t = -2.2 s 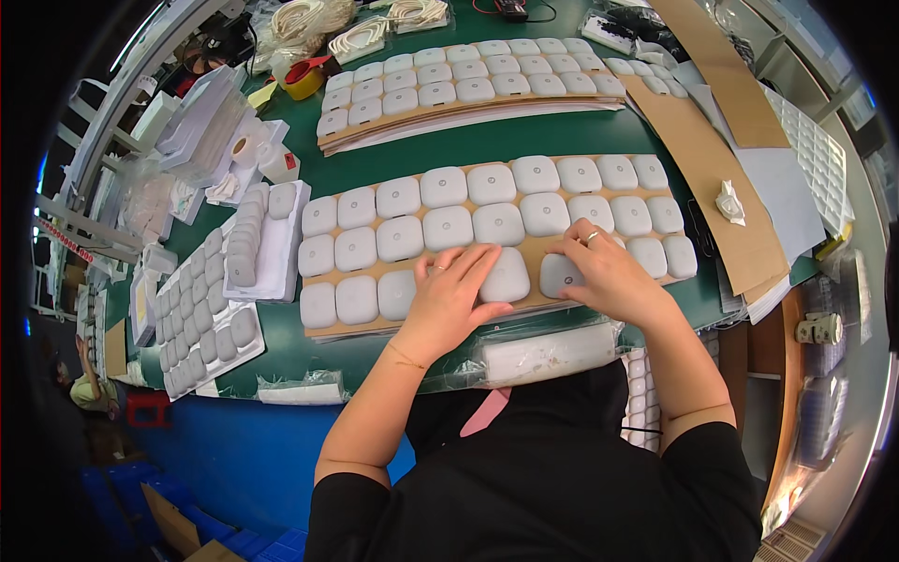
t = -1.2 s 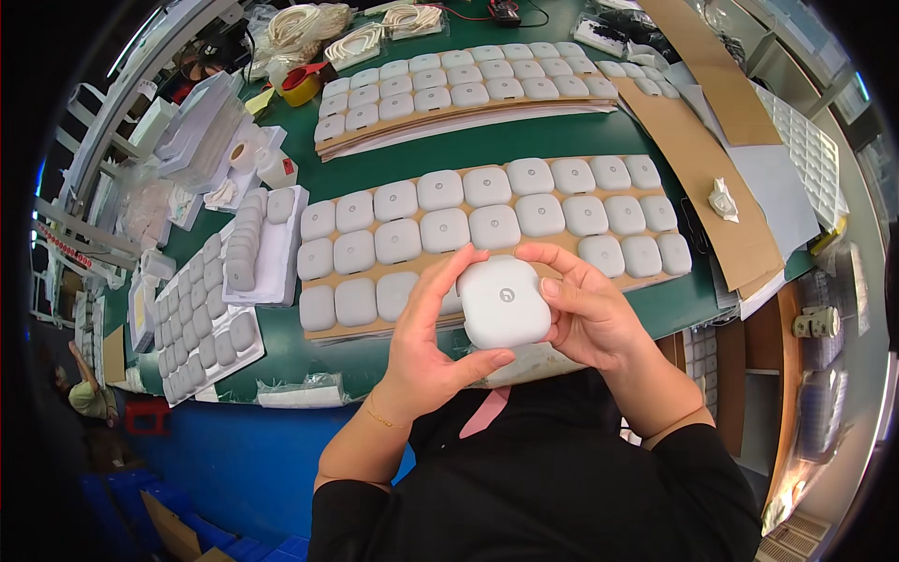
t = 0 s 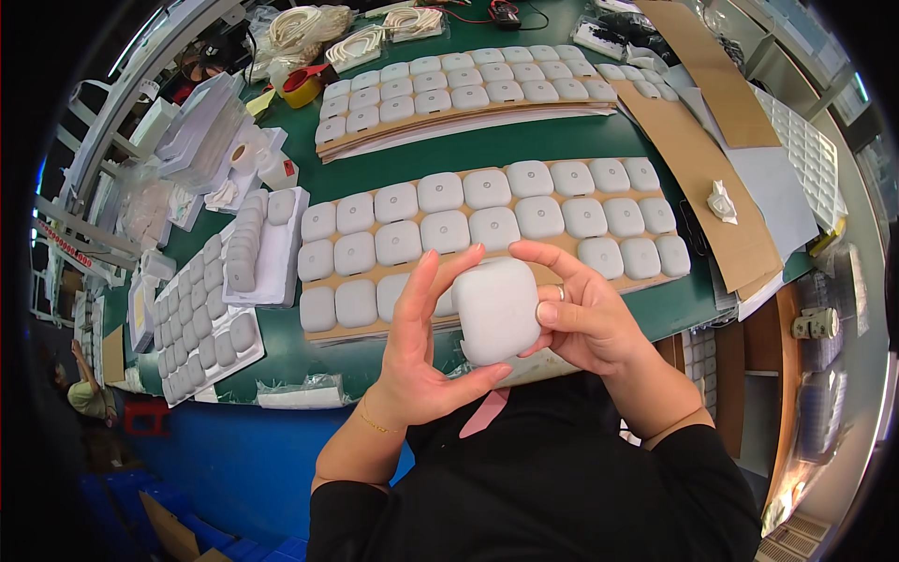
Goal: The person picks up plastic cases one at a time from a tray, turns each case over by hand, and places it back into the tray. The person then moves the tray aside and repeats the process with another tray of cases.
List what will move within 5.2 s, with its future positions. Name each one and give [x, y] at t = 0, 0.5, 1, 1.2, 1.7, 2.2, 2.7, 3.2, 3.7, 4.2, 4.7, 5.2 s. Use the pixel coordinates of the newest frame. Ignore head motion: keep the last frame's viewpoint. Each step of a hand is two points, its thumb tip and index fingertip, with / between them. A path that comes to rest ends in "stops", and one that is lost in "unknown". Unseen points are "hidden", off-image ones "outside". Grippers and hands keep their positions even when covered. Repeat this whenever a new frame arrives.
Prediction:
light grey rounded square plastic case: [497, 311] [503, 302] [502, 300] [500, 298] [496, 303] [493, 292] [473, 302] [488, 292] [481, 293] [478, 284] [497, 263] [501, 259]
left hand: [501, 366]/[432, 243] [503, 357]/[455, 237] [507, 354]/[454, 241] [505, 345]/[451, 252] [502, 355]/[434, 243] [501, 338]/[446, 261] [450, 353]/[448, 225] [388, 263]/[489, 216] [377, 278]/[472, 216] [507, 348]/[437, 200] [501, 342]/[416, 217] [408, 299]/[406, 247]
right hand: [542, 309]/[515, 247] [546, 288]/[517, 249] [541, 316]/[520, 249] [523, 322]/[516, 243] [553, 277]/[514, 252] [506, 314]/[505, 235] [519, 329]/[497, 246] [503, 351]/[518, 222] [498, 349]/[509, 226] [515, 326]/[517, 220] [544, 292]/[507, 266] [547, 289]/[513, 274]

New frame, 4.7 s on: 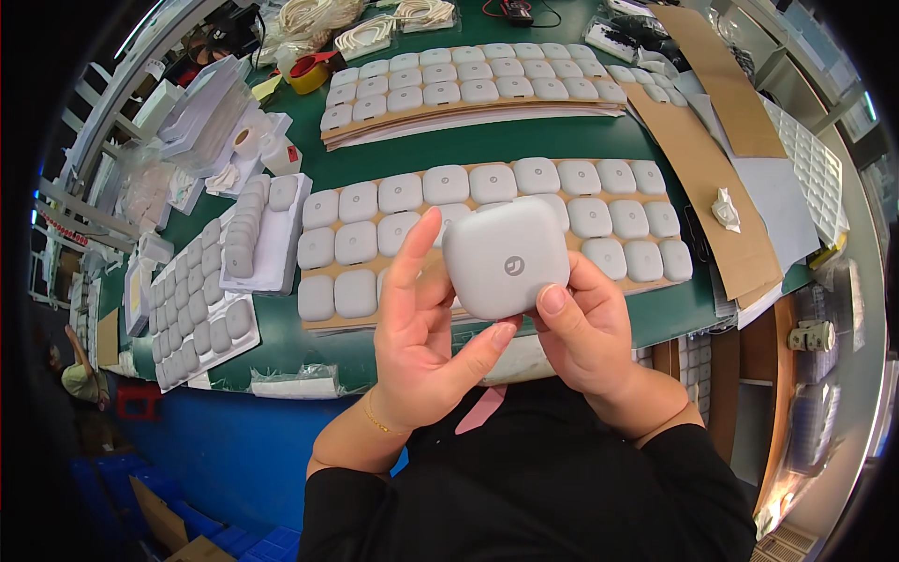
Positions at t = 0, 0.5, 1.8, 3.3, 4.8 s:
light grey rounded square plastic case: [506, 259] [511, 254] [504, 255] [218, 287] [232, 299]
left hand: [507, 338]/[425, 207] [415, 290]/[414, 237] [434, 287]/[435, 216] [198, 291]/[211, 283] [217, 311]/[229, 300]
right hand: [553, 290]/[515, 261] [556, 287]/[521, 271] [538, 291]/[505, 283] [434, 312]/[418, 290] [451, 318]/[437, 299]

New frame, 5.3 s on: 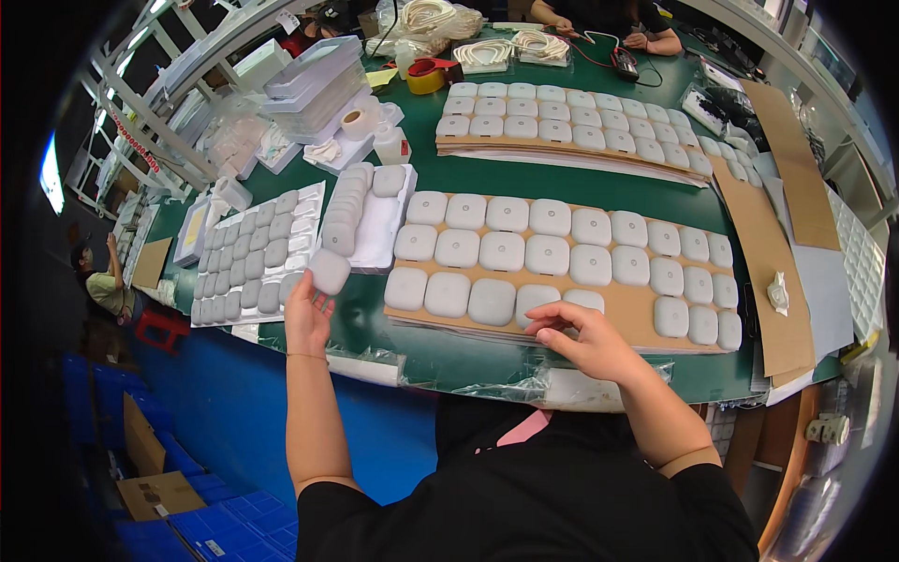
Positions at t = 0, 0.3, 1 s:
light grey rounded square plastic case: [329, 271] [281, 257] [286, 259]
left hand: [300, 271]/[308, 267] [271, 258]/[264, 252] [302, 260]/[275, 251]

